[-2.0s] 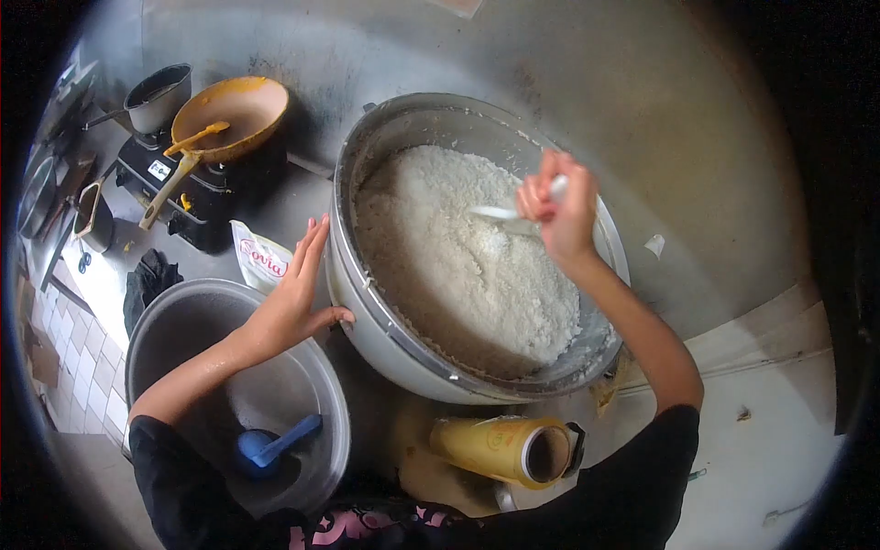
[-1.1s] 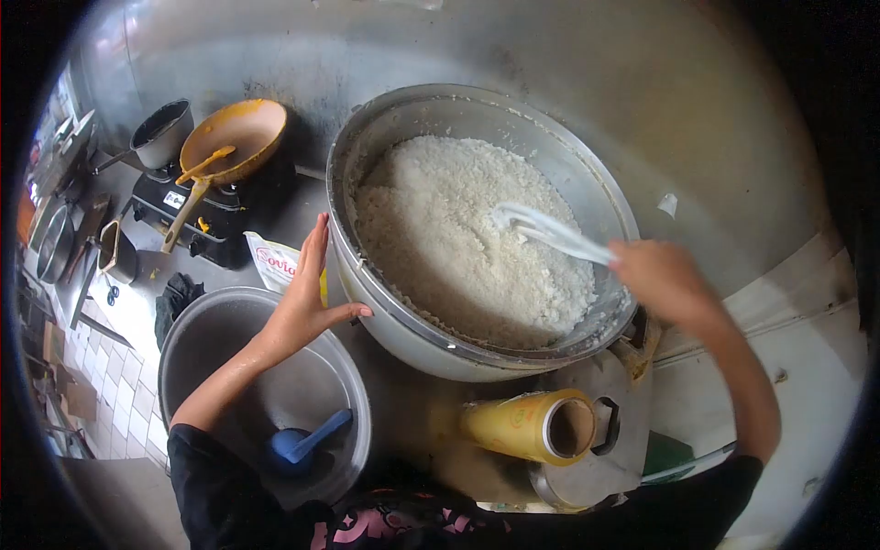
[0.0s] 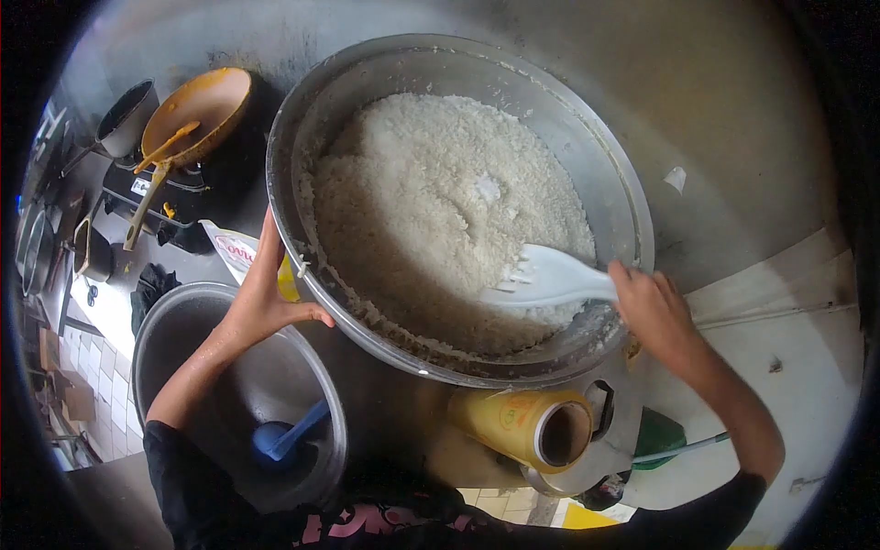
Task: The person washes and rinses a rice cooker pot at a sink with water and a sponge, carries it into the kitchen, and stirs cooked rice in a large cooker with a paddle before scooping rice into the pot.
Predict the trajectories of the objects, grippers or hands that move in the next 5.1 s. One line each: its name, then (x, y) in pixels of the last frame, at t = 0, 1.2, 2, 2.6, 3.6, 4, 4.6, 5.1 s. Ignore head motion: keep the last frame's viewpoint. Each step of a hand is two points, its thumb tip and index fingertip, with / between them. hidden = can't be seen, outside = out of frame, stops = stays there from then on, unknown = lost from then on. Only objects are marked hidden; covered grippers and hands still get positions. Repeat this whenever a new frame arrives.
white plastic rice paddle: (571, 280) (587, 223) (496, 287) (488, 252) (479, 237) (458, 176) (476, 295) (444, 272)
right hand: (610, 291)/(615, 281) (610, 245)/(633, 256) (524, 300)/(535, 267) (515, 271)/(545, 248) (506, 253)/(527, 232) (459, 190)/(503, 219) (504, 317)/(528, 288) (467, 283)/(486, 243)

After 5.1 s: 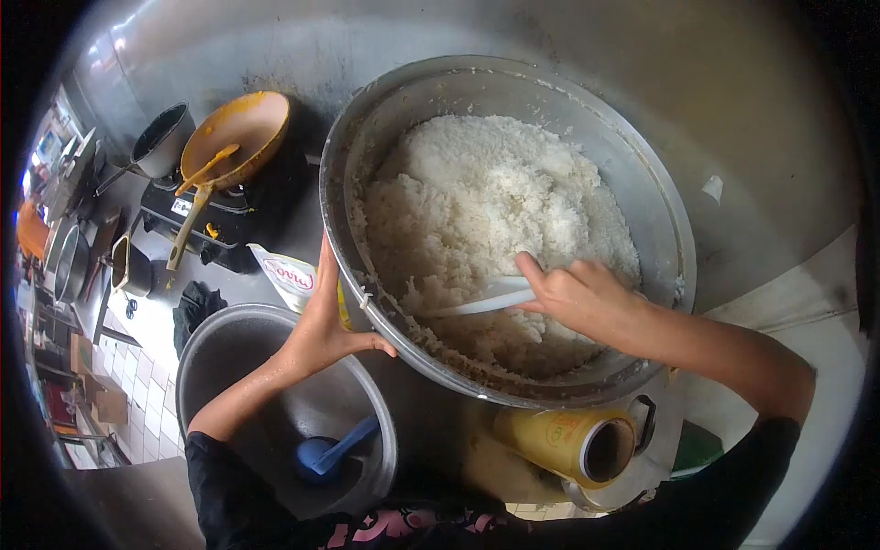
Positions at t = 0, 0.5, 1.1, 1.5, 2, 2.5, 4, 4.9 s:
white plastic rice paddle: (498, 297) (587, 206) (619, 251) (568, 175) (652, 210) (622, 215) (641, 163) (544, 113)
right hand: (520, 307)/(538, 268) (609, 248)/(633, 241) (637, 267)/(657, 253) (593, 184)/(609, 171) (677, 220)/(682, 193) (629, 233)/(649, 228) (666, 163)/(666, 160) (570, 107)/(566, 99)

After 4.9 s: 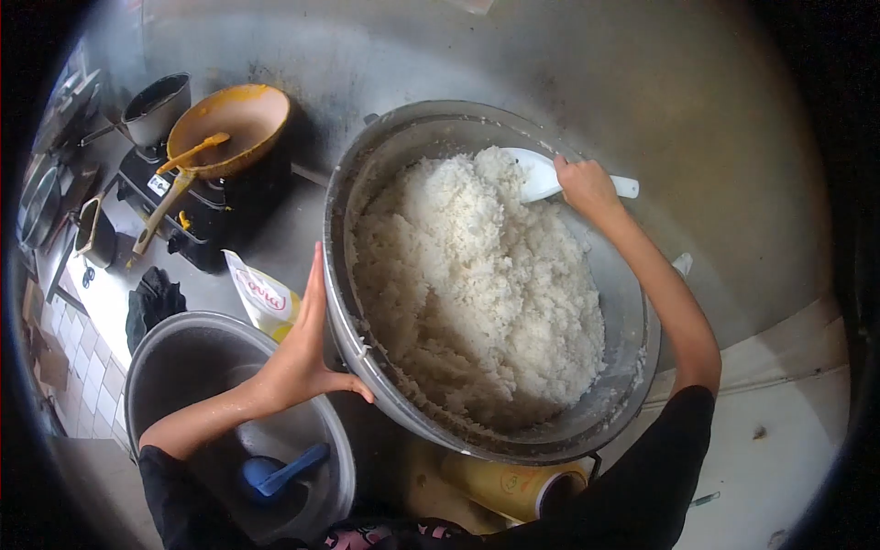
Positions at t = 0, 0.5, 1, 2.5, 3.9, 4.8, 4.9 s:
white plastic rice paddle: (543, 177) (558, 248) (636, 372) hidden hidden hidden hidden
blue plastic scoop: (275, 476) (275, 476) (275, 476) (275, 476) outside outside outside
Sovia cooking oil pouch: (264, 298) (264, 298) (264, 298) (264, 298) (274, 292) (262, 186) (262, 186)
left hand: (370, 403)/(321, 255) (370, 404)/(323, 263) (228, 468)/(188, 408) outside (236, 290)/(246, 265) (171, 294)/(163, 254) (138, 378)/(119, 353)
right hand: (569, 177)/(566, 168) (593, 265)/(589, 254) (673, 418)/(676, 394) (571, 514)/(586, 503) outside outside outside

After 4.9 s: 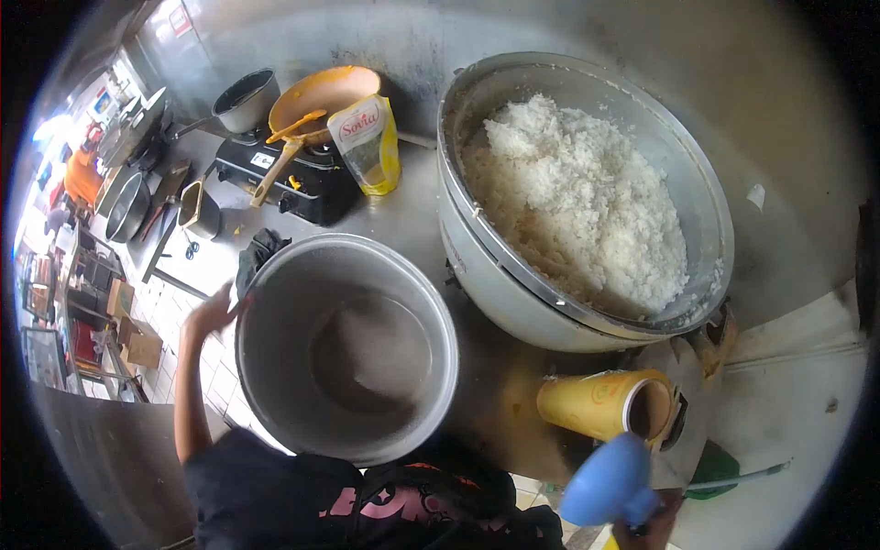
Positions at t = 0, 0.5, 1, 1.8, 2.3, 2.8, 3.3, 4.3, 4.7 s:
blue plastic scoop: (615, 485) (702, 193) (585, 155) (625, 232) (402, 181) (528, 83) (550, 101) (565, 206) (576, 230)
gray rice cooker inner pot: (346, 349) (360, 337) (362, 332) (368, 332) (390, 321) (362, 325) stops
left hand: (253, 300)/(234, 285) (258, 383)/(258, 376) (261, 377)/(262, 373) (249, 395)/(270, 380) (357, 446)/(357, 442) (276, 404)/(283, 389) (257, 374)/(251, 368) (258, 363)/(249, 362) (254, 367)/(250, 366)
right hand: (616, 512)/(645, 489) (731, 234)/(739, 204) (614, 162)/(613, 146) (631, 252)/(637, 258) (464, 219)/(463, 213) (577, 120)/(584, 103) (575, 100)/(573, 88) (577, 213)/(584, 211) (591, 259)/(606, 260)

